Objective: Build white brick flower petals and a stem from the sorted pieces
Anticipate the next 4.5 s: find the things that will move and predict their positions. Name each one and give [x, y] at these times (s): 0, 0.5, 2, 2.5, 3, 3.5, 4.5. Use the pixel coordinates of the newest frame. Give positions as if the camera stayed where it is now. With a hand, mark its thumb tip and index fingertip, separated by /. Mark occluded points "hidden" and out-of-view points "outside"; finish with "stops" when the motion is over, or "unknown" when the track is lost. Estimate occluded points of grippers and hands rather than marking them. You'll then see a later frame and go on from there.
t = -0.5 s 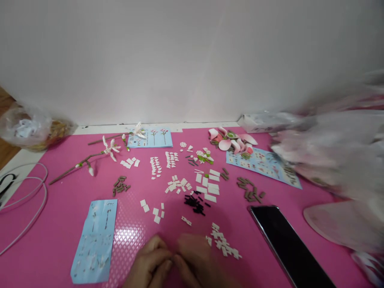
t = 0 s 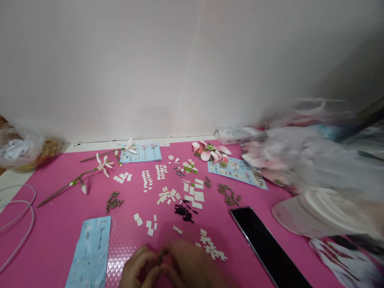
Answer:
brown brick stem: [160, 260] [158, 257] [156, 259] [160, 263] [154, 257] [156, 267] [157, 269]
short brown connector: [163, 253] [157, 244] [153, 246] [157, 248] [153, 255] [156, 266] [157, 268]
small green brick piece: [192, 185] hidden [165, 252] [160, 253] [156, 263] [161, 287] [159, 270]
right hand: [164, 261]/[165, 263] [190, 183]/[192, 181] [161, 242]/[164, 249] [162, 243]/[162, 249] [158, 247]/[162, 259] [160, 266]/[161, 277] [159, 260]/[164, 268]

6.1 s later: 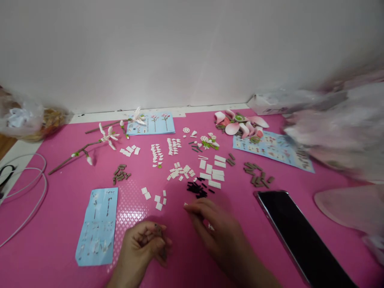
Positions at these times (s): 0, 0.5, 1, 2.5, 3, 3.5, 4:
brown brick stem: [161, 240] [158, 240] [156, 238] [165, 233] [167, 247] [165, 239] [165, 241]
short brown connector: [157, 228] [158, 225] [157, 223] [165, 232] [165, 245] [164, 236] [164, 239]
small green brick piece: [160, 166] [160, 166] [160, 166] [167, 230] [167, 240] [168, 238] [167, 242]
left hand: [165, 233]/[164, 233] [166, 238]/[157, 235] [164, 235]/[154, 235] [164, 234]/[164, 238] [163, 244]/[169, 237] [165, 242]/[167, 234] [168, 244]/[170, 237]
right hand: [191, 210]/[183, 213] [174, 175]/[170, 181] [163, 168]/[166, 168] [171, 227]/[169, 228] [178, 239]/[174, 251] [167, 230]/[173, 241] [170, 236]/[179, 243]

